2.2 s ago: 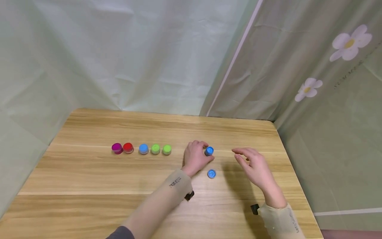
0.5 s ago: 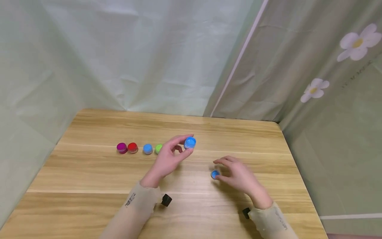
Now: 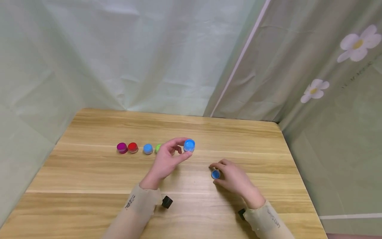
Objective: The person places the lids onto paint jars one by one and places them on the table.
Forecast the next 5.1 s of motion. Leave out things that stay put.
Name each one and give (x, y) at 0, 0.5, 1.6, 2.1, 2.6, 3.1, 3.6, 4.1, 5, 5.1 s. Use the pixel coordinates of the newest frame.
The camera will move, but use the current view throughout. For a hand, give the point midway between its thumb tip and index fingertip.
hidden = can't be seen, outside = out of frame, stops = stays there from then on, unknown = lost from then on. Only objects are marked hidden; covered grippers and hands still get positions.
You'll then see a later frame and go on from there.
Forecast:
small blue paint jar: (189, 145) (189, 145) (197, 153) (196, 154) stops
round blue jar lid: (215, 175) (214, 175) (213, 143) (202, 148) (200, 153) (200, 152) (199, 150) (199, 153) stops
left hand: (185, 147) (185, 146) (192, 152) (192, 153) stops
right hand: (206, 175) (203, 176) (205, 145) (193, 148) (190, 155) (190, 156) (192, 147) (189, 155) (193, 151) (194, 151)

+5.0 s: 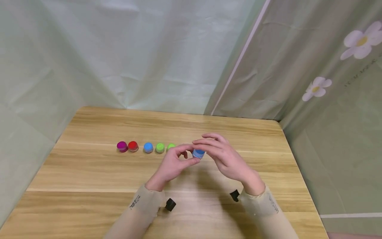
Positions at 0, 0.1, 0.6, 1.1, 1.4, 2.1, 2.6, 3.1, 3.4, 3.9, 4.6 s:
right hand: (194, 150) (194, 151) (193, 153) (193, 155) (193, 156) (190, 158) (190, 156) (191, 157) (191, 155) (189, 153) (193, 149)

